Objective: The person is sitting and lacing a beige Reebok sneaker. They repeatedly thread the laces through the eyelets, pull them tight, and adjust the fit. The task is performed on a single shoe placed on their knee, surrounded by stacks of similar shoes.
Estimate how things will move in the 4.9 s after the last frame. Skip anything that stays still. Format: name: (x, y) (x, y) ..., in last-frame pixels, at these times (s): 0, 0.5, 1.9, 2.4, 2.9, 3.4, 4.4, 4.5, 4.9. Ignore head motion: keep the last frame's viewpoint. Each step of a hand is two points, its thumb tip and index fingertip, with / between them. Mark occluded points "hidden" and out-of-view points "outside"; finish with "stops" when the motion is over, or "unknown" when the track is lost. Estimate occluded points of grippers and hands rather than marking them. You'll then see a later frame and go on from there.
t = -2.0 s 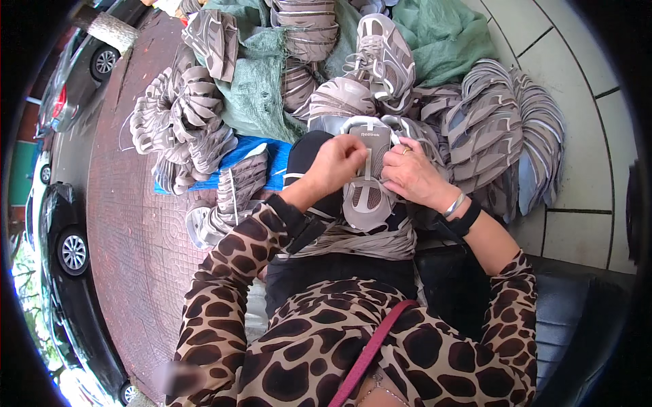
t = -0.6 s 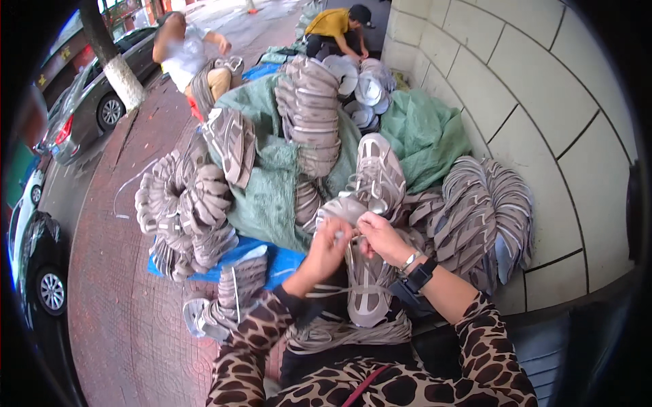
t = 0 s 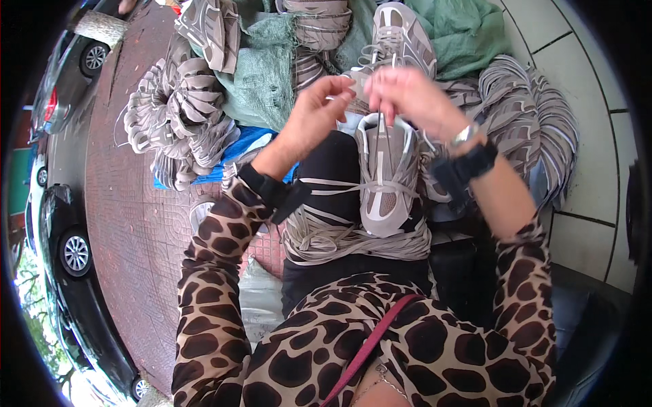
beige shoelace: (385, 163) (385, 134) (387, 131) (386, 125) (376, 149) (373, 154) (361, 151) (363, 151) (365, 157)
left hand: (350, 95)/(354, 85) (379, 5)/(389, 17) (378, 239)/(391, 219) (378, 214)/(387, 199) (372, 190)/(369, 186) (369, 183)/(364, 191) (368, 185)/(361, 187) (367, 180)/(362, 190) (365, 184)/(368, 194)
right hand: (376, 84)/(370, 92) outside (398, 7)/(390, 16) outside (381, 121)/(383, 131) (381, 121)/(380, 125) (378, 156)/(375, 148) (379, 157)/(376, 150) (382, 148)/(379, 144)

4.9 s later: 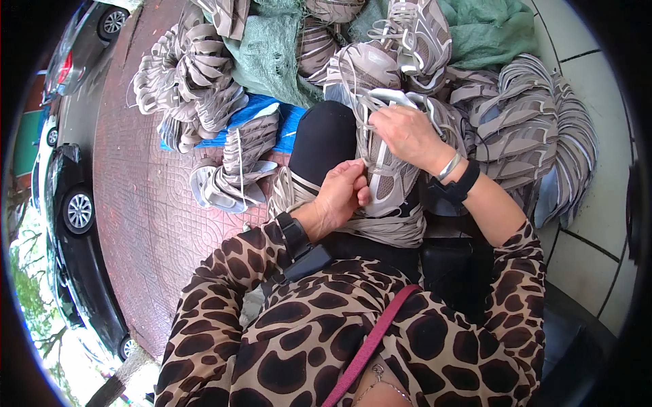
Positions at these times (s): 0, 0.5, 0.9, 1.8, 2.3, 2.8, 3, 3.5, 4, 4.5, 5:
beige shoelace: (364, 132) (388, 103) (395, 99) (353, 118) (376, 160) (393, 156) (374, 162) (384, 159) (383, 161) (381, 164) (378, 164)
left hand: (361, 162)/(362, 172) (366, 215)/(389, 194) (366, 164)/(369, 147) (325, 23)/(352, 60) (174, 23)/(203, 17) (111, 153)/(119, 146) (183, 107)/(189, 103) (333, 145)/(337, 125) (347, 140)/(350, 136) (354, 155)/(352, 154) (350, 154)/(348, 153)
right hand: (382, 125)/(380, 121) outside unknown

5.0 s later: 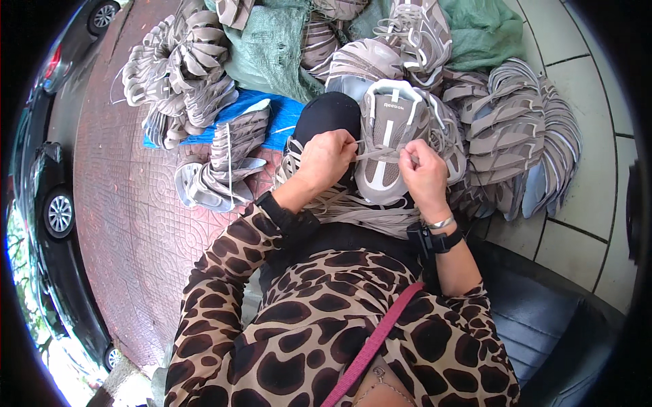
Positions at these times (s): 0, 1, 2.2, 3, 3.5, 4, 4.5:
beige shoelace: (381, 155) (386, 155) (379, 113) (400, 90) (397, 93) (396, 86) (400, 80)
left hand: (352, 144)/(350, 144) (363, 146)/(364, 138) (381, 31)/(377, 34) outside (376, 144)/(375, 149) (374, 154)/(382, 145) (386, 178)/(398, 162)
right hand: (403, 152)/(409, 152) (411, 150)/(407, 134) (388, 37)/(383, 43) (423, 4)/(411, 12) (430, 10)/(414, 18) (423, 6)/(412, 15) (422, 3)/(411, 15)

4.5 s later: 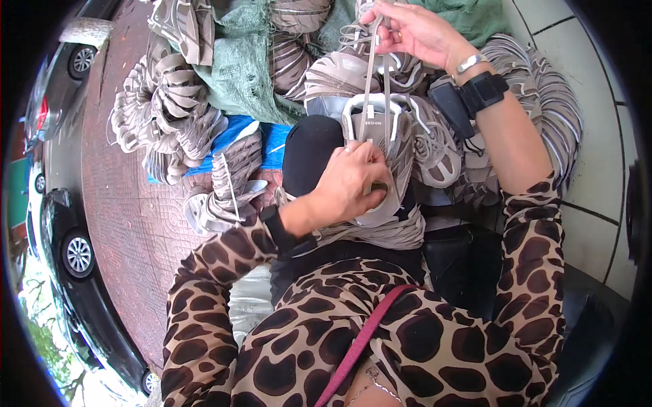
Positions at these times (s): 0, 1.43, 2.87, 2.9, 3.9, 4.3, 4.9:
beige shoelace: (371, 97) (375, 111) (373, 170) (372, 172) (372, 161) (371, 166) (369, 168)
left hand: (375, 198)/(384, 181) (365, 225)/(382, 207) (113, 148)/(119, 145) (111, 159)/(117, 156) (340, 148)/(337, 149) (341, 157)/(336, 156) (344, 157)/(339, 157)
right hand: (379, 2)/(371, 19) outside (615, 144)/(618, 149) (617, 151)/(619, 154) (422, 149)/(409, 156) (400, 164)/(400, 179) (393, 164)/(400, 170)

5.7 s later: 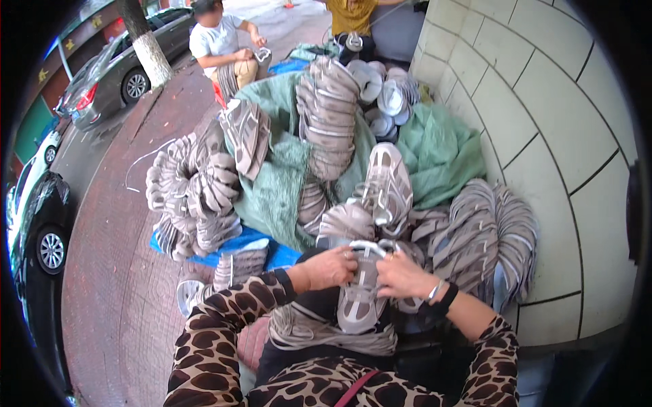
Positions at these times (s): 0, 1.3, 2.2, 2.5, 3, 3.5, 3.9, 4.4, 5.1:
beige shoelace: (362, 288) (365, 245) (370, 252) (370, 251) (371, 248) (370, 250) (361, 252) (373, 245) (373, 245)
left hand: (343, 283)/(343, 281) (373, 184)/(379, 193) (348, 280)/(352, 274) (352, 286)/(351, 283) (350, 278)/(351, 272) (352, 290)/(354, 283) (342, 290)/(343, 285) (364, 287)/(367, 279) (367, 292)/(361, 283)
right hand: (380, 294)/(385, 285) (383, 149)/(380, 156) (398, 170)/(387, 178) (398, 171)/(389, 182) (399, 169)/(387, 183) (399, 172)/(385, 184) (388, 183)/(373, 194) (409, 173)/(396, 178) (409, 173)/(397, 181)

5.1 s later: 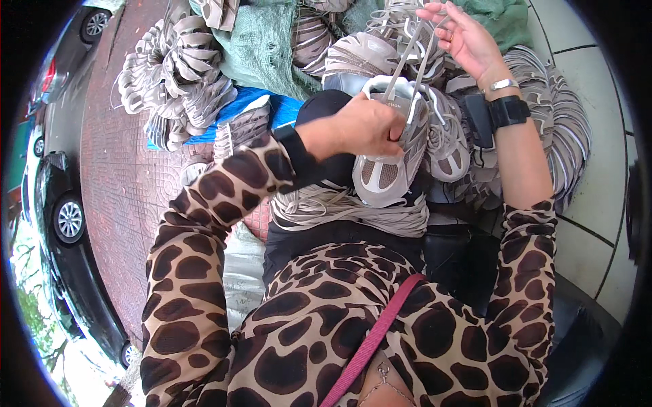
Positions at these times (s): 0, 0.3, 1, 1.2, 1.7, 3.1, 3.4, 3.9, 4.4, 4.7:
beige shoelace: (400, 86) (394, 86) (394, 96) (393, 92) (380, 114) (384, 139) stops
left hand: (393, 151)/(385, 138) (385, 152)/(384, 147) (374, 199)/(398, 179) (374, 124)/(373, 94) (391, 28)/(405, 60) (332, 109)/(335, 102) (355, 133)/(350, 134) stops
right hand: (450, 3)/(432, 9) (441, 11)/(421, 16) outside/(422, 1) outside (420, 43)/(421, 56) (435, 138)/(430, 134) (423, 142)/(426, 142) (420, 138)/(422, 136) (409, 137)/(413, 140) (412, 136)/(416, 138)

